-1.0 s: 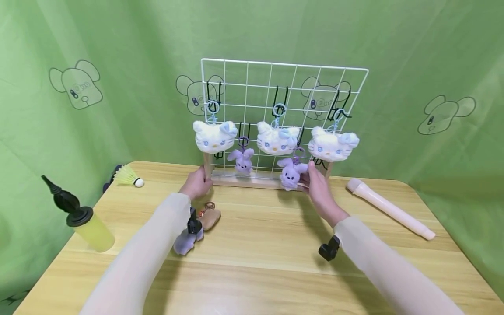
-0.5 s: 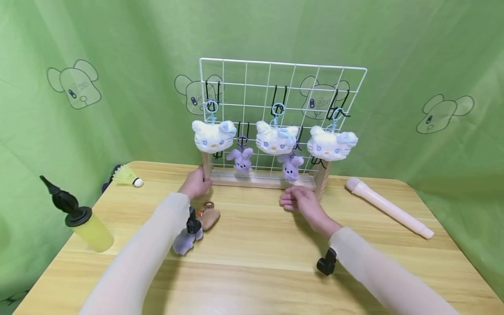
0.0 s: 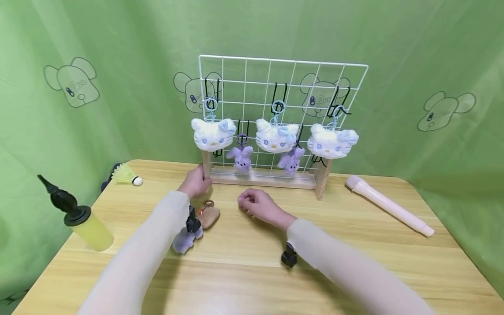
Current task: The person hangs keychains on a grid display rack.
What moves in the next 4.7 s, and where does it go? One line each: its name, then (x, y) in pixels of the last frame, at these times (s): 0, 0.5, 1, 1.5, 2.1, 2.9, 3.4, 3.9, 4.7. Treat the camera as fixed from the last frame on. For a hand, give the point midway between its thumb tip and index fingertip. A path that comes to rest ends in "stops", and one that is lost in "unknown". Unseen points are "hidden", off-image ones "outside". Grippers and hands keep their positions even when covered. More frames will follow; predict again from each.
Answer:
brown plush keychain: (209, 216) (209, 216) (209, 217) (209, 219) (211, 220) (214, 221) (221, 218) (238, 211) (233, 194)
right hand: (252, 200) (228, 202) (224, 205) (226, 206) (225, 207) (236, 200) (242, 195) (245, 186) (242, 165)

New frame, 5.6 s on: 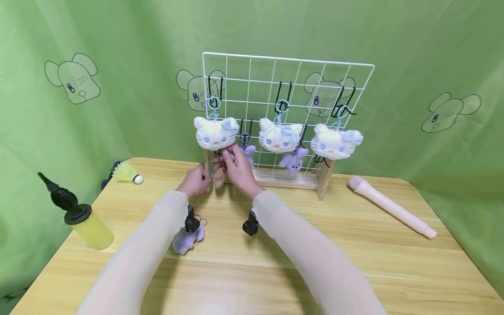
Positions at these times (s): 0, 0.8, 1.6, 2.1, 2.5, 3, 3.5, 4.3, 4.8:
purple plush bunny keychain: (187, 240) (187, 240) (187, 240) (187, 240) (187, 239) (186, 240) (193, 235) (223, 230) (255, 217)
right hand: (236, 152) (238, 159) (232, 188) (210, 215) (210, 220) (213, 220) (222, 215) (238, 203) (271, 192)

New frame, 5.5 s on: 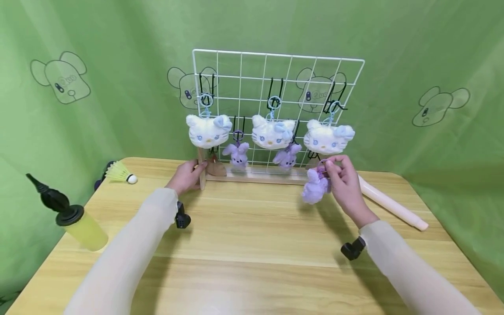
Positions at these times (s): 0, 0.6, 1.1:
purple plush bunny keychain: (315, 187) (312, 180) (308, 178)

